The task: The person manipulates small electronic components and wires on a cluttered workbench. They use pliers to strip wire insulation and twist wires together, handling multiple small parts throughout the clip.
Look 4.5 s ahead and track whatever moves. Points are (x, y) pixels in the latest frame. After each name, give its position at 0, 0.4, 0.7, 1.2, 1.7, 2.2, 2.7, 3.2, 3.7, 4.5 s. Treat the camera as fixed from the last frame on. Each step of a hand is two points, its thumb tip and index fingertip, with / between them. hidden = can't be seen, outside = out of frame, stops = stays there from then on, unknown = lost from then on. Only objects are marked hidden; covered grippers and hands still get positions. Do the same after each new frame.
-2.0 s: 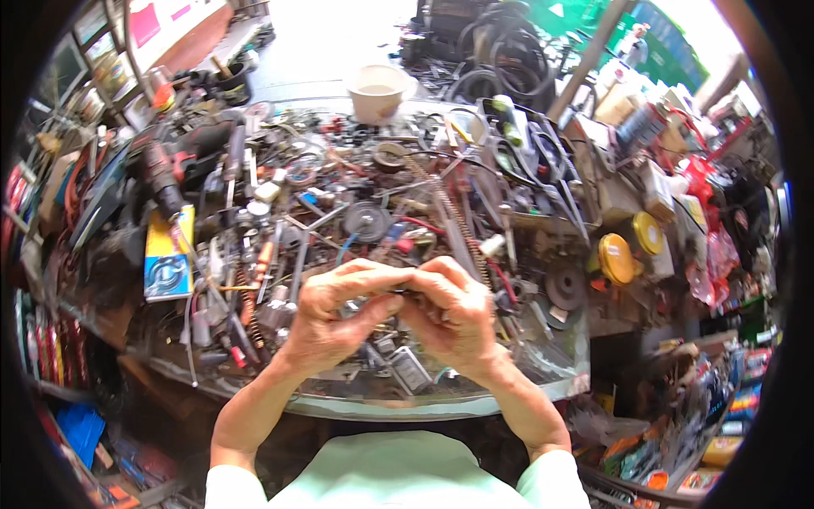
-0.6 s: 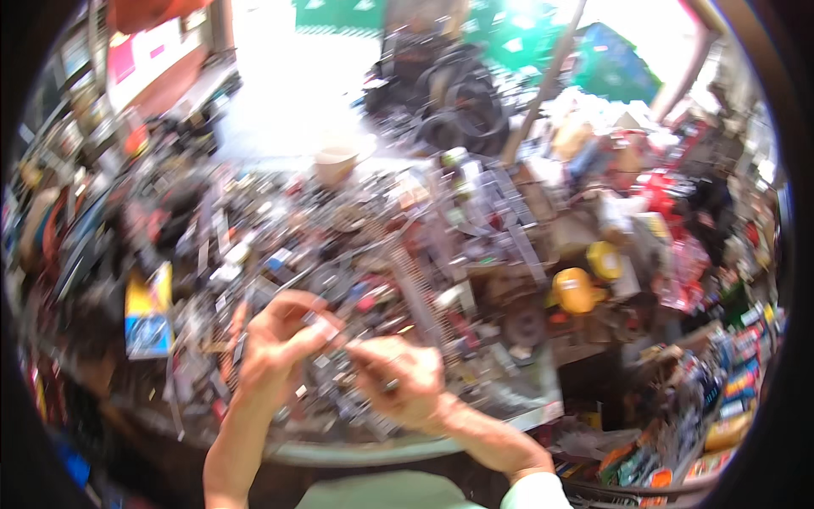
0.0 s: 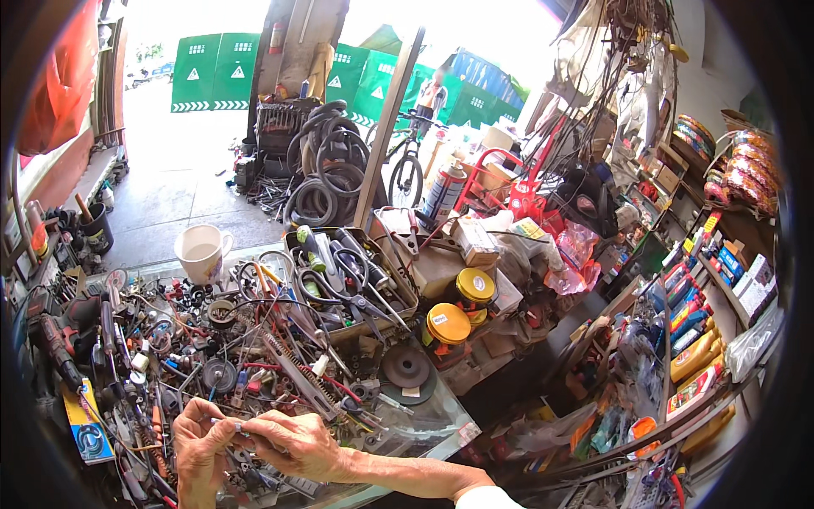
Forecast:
small metal sleeve fitting: (237, 426) hidden hidden hidden hidden hidden hidden (215, 415) (212, 419) (222, 419)
short dark metal bolt: (248, 435) (253, 425) (257, 418) (263, 405) (290, 448) hidden hidden hidden hidden hidden
left hand: (229, 423)/(216, 416) (249, 432)/(241, 422) (241, 422)/(246, 420) (156, 384)/(166, 381) (116, 367)/(117, 360) (131, 374)/(115, 358) (150, 378)/(142, 364) (214, 425)/(214, 409) (219, 430)/(217, 413) (228, 428)/(225, 413)
right hand: (259, 443)/(243, 417) (255, 441)/(245, 415) (270, 418)/(256, 399) (272, 411)/(261, 398) (281, 447)/(274, 438) (238, 433)/(236, 427) (240, 423)/(235, 404) (225, 424)/(218, 406) (222, 426)/(219, 407) (226, 421)/(237, 411)

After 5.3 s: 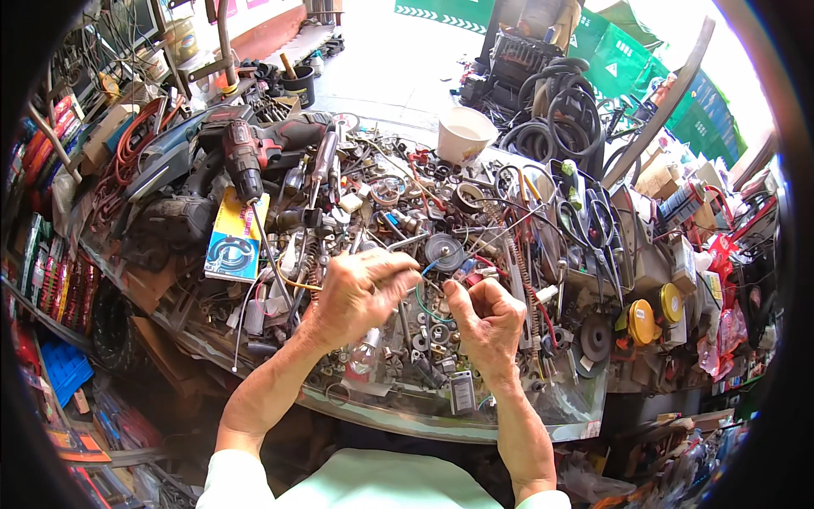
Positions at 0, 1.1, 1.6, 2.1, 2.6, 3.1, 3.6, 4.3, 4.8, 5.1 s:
small metal sleeve fitting: hidden hidden hidden (440, 318) (424, 305) hidden hidden (429, 298) (429, 302) (423, 305)
thin silver metal rod: hidden hidden (481, 279) (472, 313) (462, 313) hidden hidden hidden hidden hidden
left hand: (413, 282)/(412, 267) (368, 257)/(365, 253) (383, 260)/(380, 256) (438, 330)/(443, 316) (425, 312)/(426, 303) (383, 246)/(381, 240) (390, 252)/(382, 243) (423, 305)/(429, 290) (423, 310)/(432, 301) (422, 314)/(431, 304)
right hand: (442, 289)/(463, 312) (411, 245)/(427, 222) (483, 296)/(484, 256) (462, 318)/(493, 301) (459, 318)/(478, 313) (414, 343)/(428, 335) (418, 264)/(427, 263) (436, 314)/(446, 300) (436, 321)/(442, 304) (432, 323)/(437, 300)

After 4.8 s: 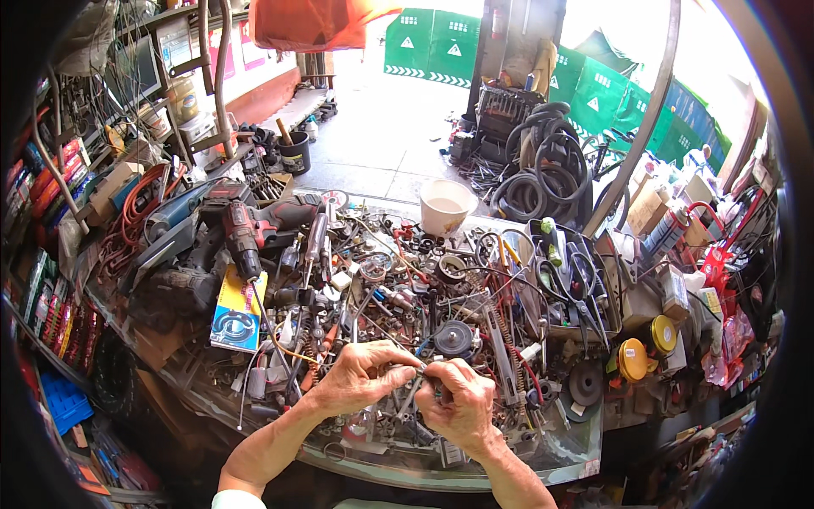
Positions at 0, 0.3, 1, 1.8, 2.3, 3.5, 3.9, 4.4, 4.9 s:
small metal sleeve fitting: (416, 369) (411, 371) (412, 375) (374, 322) (371, 321) (377, 329) (385, 333) (378, 329) (377, 328)
grey and yellow disc: (453, 337) (453, 337) (453, 337) (453, 337) (430, 345) (371, 376) stops
left hand: (410, 376)/(419, 367) (410, 379)/(418, 370) (411, 387)/(422, 372) (378, 329)/(376, 319) (375, 328)/(371, 317) (382, 337)/(378, 324) (386, 342)/(383, 328) (383, 337)/(381, 322) (382, 335)/(380, 321)
right hand: (423, 385)/(428, 370) (419, 387)/(422, 366) (421, 376)/(428, 369) (442, 355)/(465, 327) (431, 357)/(431, 338) (412, 381)/(430, 360) (389, 403)/(392, 385) (467, 364)/(471, 352) (479, 348)/(482, 338)

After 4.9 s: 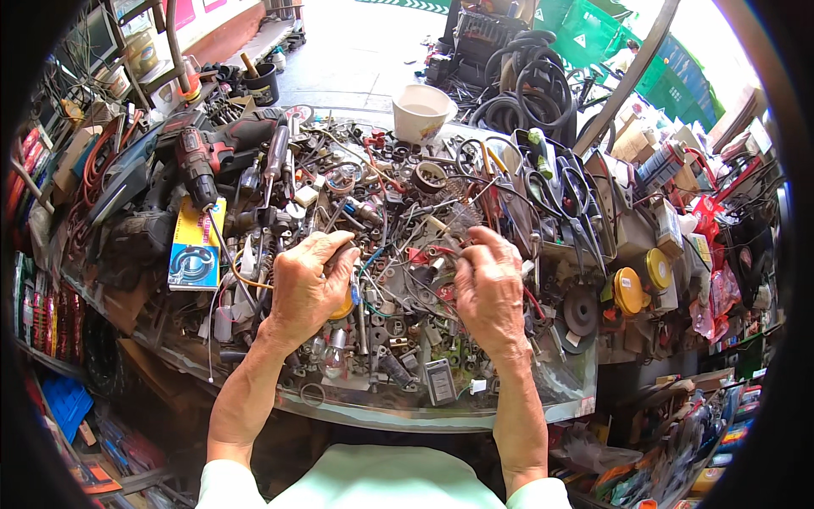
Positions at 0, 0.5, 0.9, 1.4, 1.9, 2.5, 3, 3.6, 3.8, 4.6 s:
small metal sleeve fitting: (347, 246) (345, 245) (345, 245) (345, 245) (354, 250) (378, 267) (390, 274) (383, 281) (382, 282) (372, 268)
U-shaped metal rod: (460, 242) (500, 257) (527, 267) (475, 265) (457, 278) (432, 295) (456, 285) (424, 299) (404, 300) (436, 266)
left hand: (354, 254)/(350, 238) (352, 253)/(351, 233) (350, 255)/(351, 233) (347, 254)/(351, 231) (354, 259)/(358, 238) (379, 285)/(391, 257) (388, 292)/(394, 268) (389, 293)/(390, 275) (390, 295)/(391, 275) (372, 280)/(366, 263)
right hand: (464, 266)/(468, 255) (533, 239)/(522, 240) (559, 238)/(535, 242) (482, 245)/(487, 267) (428, 270)/(445, 258) (430, 268)/(410, 272) (463, 265)/(444, 246) (425, 282)/(409, 268) (405, 290)/(393, 267) (435, 272)/(436, 256)

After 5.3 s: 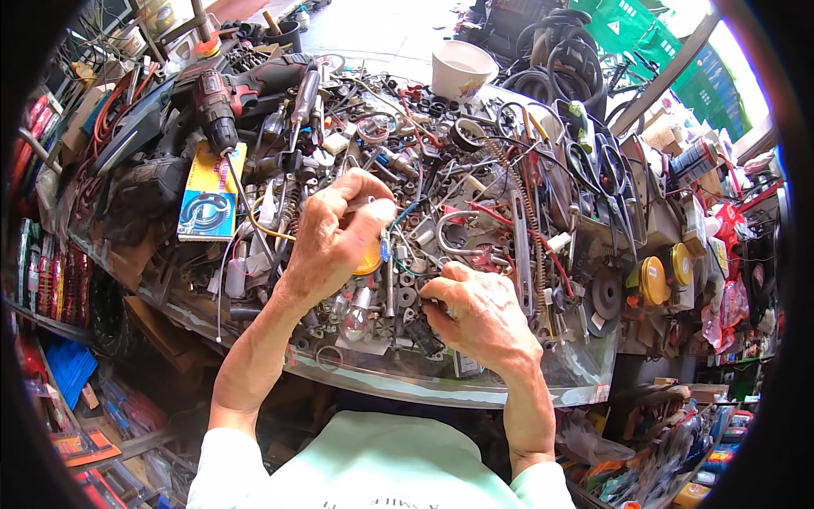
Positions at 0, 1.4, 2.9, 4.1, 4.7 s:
small metal sleeve fitting: hidden (399, 210) (417, 234) (399, 247) (404, 228)
long steel bolt: hidden (469, 308) (427, 256) (416, 267) (423, 273)
left hand: (380, 205)/(385, 209) (390, 209)/(403, 197) (409, 228)/(417, 225) (397, 247)/(402, 235) (404, 229)/(385, 218)
right hand: (428, 309)/(429, 294) (462, 311)/(456, 300) (423, 267)/(433, 254) (414, 282)/(430, 273) (420, 283)/(422, 264)

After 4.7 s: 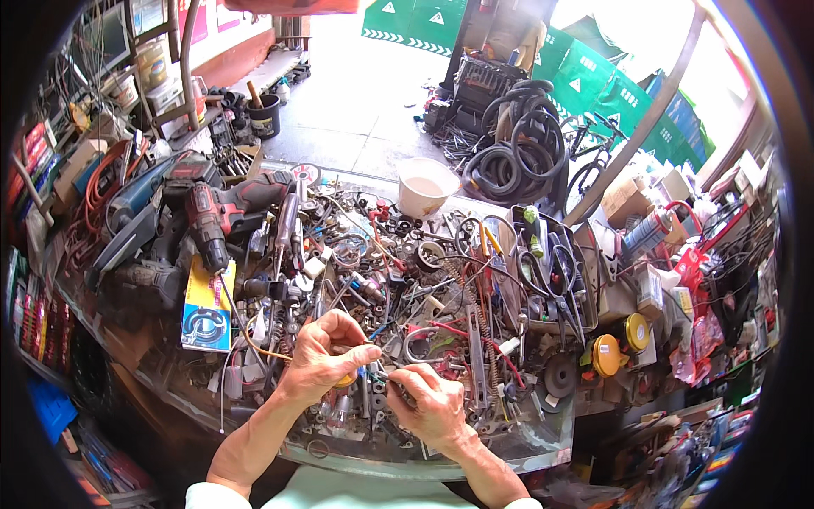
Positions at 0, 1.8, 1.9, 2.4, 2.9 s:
long steel bolt: (393, 380) (428, 330) (430, 336) (421, 358) hidden
left hand: (376, 351)/(360, 339) (378, 342)/(376, 332) (380, 342)/(376, 333) (369, 344)/(364, 333) (378, 352)/(383, 340)
right hand: (391, 388)/(392, 375) (430, 347)/(433, 354) (432, 355)/(432, 362) (418, 368)/(431, 371) (473, 400)/(483, 397)

